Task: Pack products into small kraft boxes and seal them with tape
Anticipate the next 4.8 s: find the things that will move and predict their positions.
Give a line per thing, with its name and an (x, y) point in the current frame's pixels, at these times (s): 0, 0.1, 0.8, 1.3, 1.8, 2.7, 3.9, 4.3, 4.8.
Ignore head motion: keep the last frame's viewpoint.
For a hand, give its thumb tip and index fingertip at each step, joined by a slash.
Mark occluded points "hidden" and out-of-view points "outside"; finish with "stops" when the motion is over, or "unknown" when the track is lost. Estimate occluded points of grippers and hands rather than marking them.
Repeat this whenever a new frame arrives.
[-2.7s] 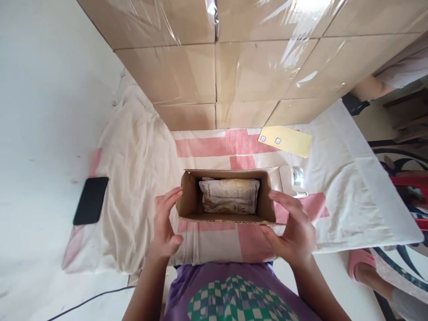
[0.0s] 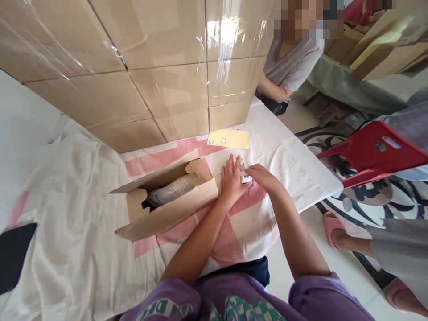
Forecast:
strip of clear tape: hidden hidden (249, 183) (256, 179) (253, 177) (244, 184) (254, 185) (224, 232) (177, 243)
left hand: (251, 180)/(240, 155) (251, 180)/(239, 155) (248, 179)/(239, 156) (248, 180)/(239, 157) (249, 179)/(240, 157) (247, 178)/(239, 157) (248, 184)/(251, 161) (222, 237)/(224, 235) (164, 247)/(170, 249)
right hand: (244, 171)/(249, 175) (246, 170)/(249, 174) (249, 181)/(253, 187) (259, 178)/(261, 189) (258, 174)/(258, 179) (246, 177)/(246, 185) (257, 185)/(257, 194) (225, 236)/(220, 238) (218, 216)/(211, 210)

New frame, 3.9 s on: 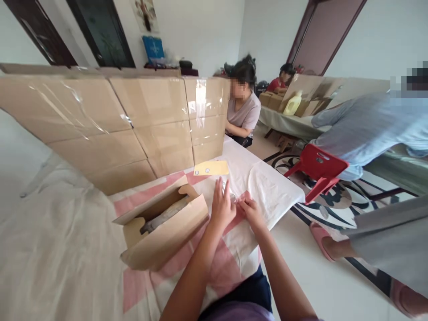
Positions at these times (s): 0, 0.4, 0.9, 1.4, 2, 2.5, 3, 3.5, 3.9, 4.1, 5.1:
small kraft box: (164, 227) (164, 227) (164, 227) (166, 222) (169, 219) (167, 221) (169, 220) (171, 219) stops
strip of clear tape: (236, 201) (217, 237) (181, 248) (158, 220) (164, 219) (169, 213) (171, 209) (172, 209) (173, 209) hidden hidden
left hand: (232, 201)/(230, 181) (216, 241)/(217, 240) (169, 254)/(175, 254) (155, 226)/(156, 228) (159, 220)/(159, 225) (165, 207)/(163, 216) (171, 207)/(168, 214) (170, 205)/(166, 211) (177, 224)/(173, 209) (180, 229)/(175, 210) (173, 226)/(171, 208)
right hand: (238, 199)/(241, 208) (218, 241)/(215, 245) (210, 223)/(205, 219) (185, 204)/(175, 184) (187, 201)/(179, 200) (186, 202)/(178, 197) (186, 204)/(178, 198) (186, 204)/(178, 198) (187, 203)/(178, 198) (186, 204)/(177, 197) (210, 167)/(210, 168)

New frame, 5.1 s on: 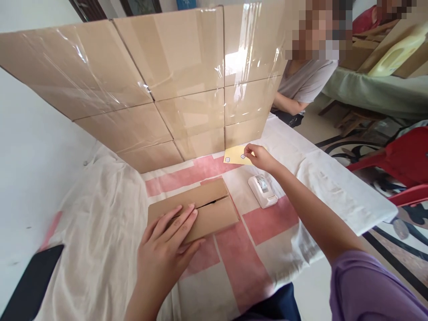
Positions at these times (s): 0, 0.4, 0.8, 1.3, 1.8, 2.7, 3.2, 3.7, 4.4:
small kraft box: (194, 212) (190, 216) (191, 215) (192, 216) (187, 210) (186, 207) (188, 217) (311, 134) (285, 120)
small square label sticker: (243, 156) (232, 208) (230, 213) (228, 211) (219, 204) (213, 211) (281, 125) stops
left hand: (198, 232)/(196, 212) (190, 236)/(191, 215) (191, 236)/(193, 214) (191, 236)/(194, 214) (187, 229)/(189, 207) (185, 225)/(188, 203) (183, 234)/(192, 214) (191, 247)/(198, 228) (215, 249)/(216, 227)
right hand: (246, 155)/(245, 156) (237, 210)/(239, 208) (233, 212)/(236, 209) (232, 211)/(234, 206) (228, 204)/(224, 202) (227, 219)/(218, 194) (227, 247)/(224, 183) (312, 173)/(372, 142) (267, 136)/(304, 120)

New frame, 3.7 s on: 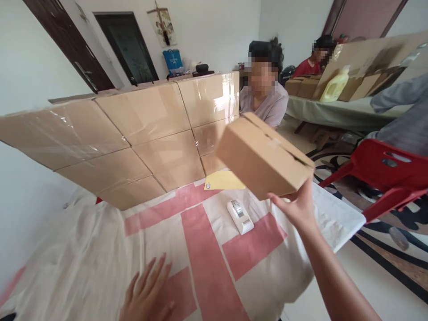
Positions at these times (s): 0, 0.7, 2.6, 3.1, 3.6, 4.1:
small kraft box: (264, 159) (254, 145) (246, 149) (250, 147) stops
left hand: (164, 293)/(170, 267) (192, 293)/(192, 263) (262, 143)/(259, 138) (214, 201)/(226, 192) unknown
right hand: (266, 194)/(306, 163) (241, 161)/(268, 144) (253, 148)/(252, 138) (250, 146)/(251, 135) (172, 210)/(163, 199) (103, 225)/(105, 208)

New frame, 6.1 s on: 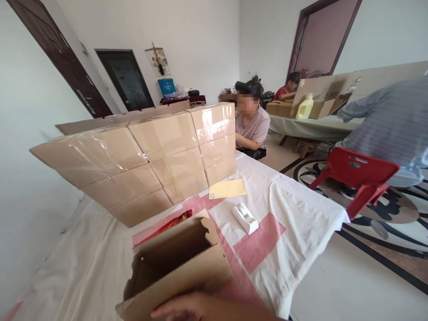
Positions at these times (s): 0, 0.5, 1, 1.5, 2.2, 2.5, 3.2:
small kraft box: hidden (204, 293) (200, 312) (192, 282) (198, 279) (194, 274) (196, 263)
red snack packet: hidden hidden (162, 229) (174, 249) (197, 254) stops

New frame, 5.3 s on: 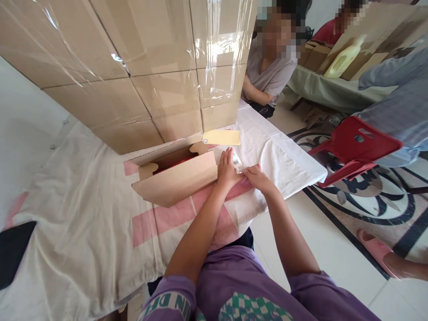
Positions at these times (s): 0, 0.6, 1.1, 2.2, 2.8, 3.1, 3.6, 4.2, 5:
small kraft box: (175, 173) (175, 173) (175, 173) (178, 172) (178, 174) (177, 174) (174, 172) (175, 168) (180, 163)
strip of clear tape: (243, 171) (254, 176) (171, 192) (173, 164) (173, 162) (168, 158) (167, 157) (171, 159) (179, 161)
left hand: (245, 171)/(232, 148) (246, 169)/(240, 156) (173, 190)/(177, 193) (170, 158)/(171, 163) (171, 156)/(172, 159) (163, 150)/(164, 155) (163, 151)/(162, 157) (167, 154)/(168, 158) (174, 162)/(175, 157)
right hand: (244, 169)/(243, 177) (258, 174)/(257, 183) (219, 178)/(219, 159) (195, 158)/(190, 157) (189, 167)/(190, 155) (189, 167)/(191, 156) (180, 168)/(174, 166) (191, 160)/(186, 148) (193, 162)/(187, 149)

